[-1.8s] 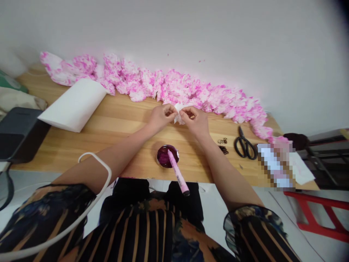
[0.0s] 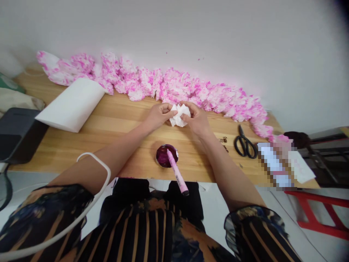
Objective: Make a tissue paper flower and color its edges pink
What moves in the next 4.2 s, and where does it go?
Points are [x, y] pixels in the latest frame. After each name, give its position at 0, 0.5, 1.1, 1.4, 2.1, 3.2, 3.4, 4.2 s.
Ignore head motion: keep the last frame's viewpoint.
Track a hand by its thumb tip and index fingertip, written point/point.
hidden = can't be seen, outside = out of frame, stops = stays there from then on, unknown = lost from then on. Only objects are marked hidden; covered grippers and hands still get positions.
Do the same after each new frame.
white tissue paper flower: [179, 114] [177, 110] [177, 109] [178, 108] [178, 107] [177, 108] stops
left hand: [179, 113]/[174, 114] [173, 110]/[169, 110] [174, 111]/[172, 112] [173, 109]/[172, 110] [174, 112]/[172, 103] [174, 112]/[174, 113] stops
right hand: [180, 115]/[178, 103] [188, 104]/[187, 97] [179, 112]/[178, 115] [182, 112]/[178, 112] [182, 112]/[178, 112] [182, 109]/[179, 111] stops

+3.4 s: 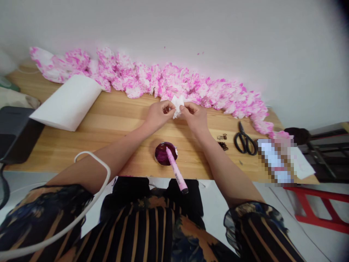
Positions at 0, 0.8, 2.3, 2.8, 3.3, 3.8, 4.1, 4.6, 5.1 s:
left hand: [174, 111]/[173, 112] [173, 110]/[173, 110] [176, 107]/[174, 116] [177, 104]/[172, 116] [174, 114]/[171, 121] [173, 108]/[174, 115] [176, 107]/[171, 116] [172, 107]/[172, 112] [175, 102]/[171, 112]
right hand: [180, 107]/[179, 110] [181, 106]/[178, 109] [177, 110]/[177, 105] [181, 108]/[177, 105] [179, 108]/[177, 110] [184, 102]/[180, 105] [179, 109]/[177, 110] [183, 104]/[181, 101] [180, 112]/[174, 105]

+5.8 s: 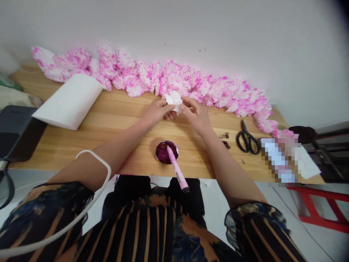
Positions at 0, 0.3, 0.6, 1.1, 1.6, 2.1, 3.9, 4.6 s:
white tissue paper flower: [173, 100] [173, 101] [173, 100] [175, 102] [180, 104] [180, 105] [174, 102] [175, 102]

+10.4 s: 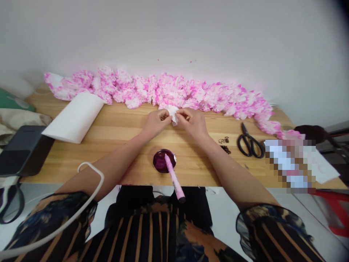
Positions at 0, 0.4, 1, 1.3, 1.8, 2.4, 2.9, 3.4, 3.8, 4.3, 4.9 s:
left hand: [172, 117]/[168, 122] [172, 115]/[169, 121] [173, 117]/[171, 123] [173, 117]/[171, 124] [175, 116]/[171, 122] [172, 115]/[171, 121] [172, 110]/[169, 117] [172, 116]/[172, 123] [172, 118]/[172, 125] stops

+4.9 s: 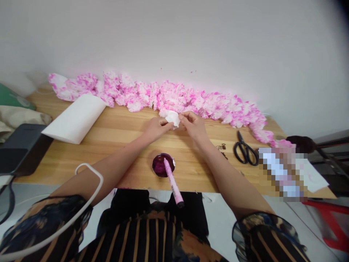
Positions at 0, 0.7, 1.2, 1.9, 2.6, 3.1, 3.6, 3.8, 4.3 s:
left hand: [173, 124]/[171, 130] [172, 121]/[169, 127] [172, 122]/[170, 125] [171, 121]/[169, 123] [171, 121]/[169, 126] stops
right hand: [180, 116]/[179, 119] [176, 121]/[174, 124] [176, 120]/[175, 123] [176, 119]/[176, 123] [176, 121]/[176, 124] [175, 121]/[176, 125] [176, 121]/[177, 125] [178, 117]/[178, 122] [175, 122]/[174, 126]

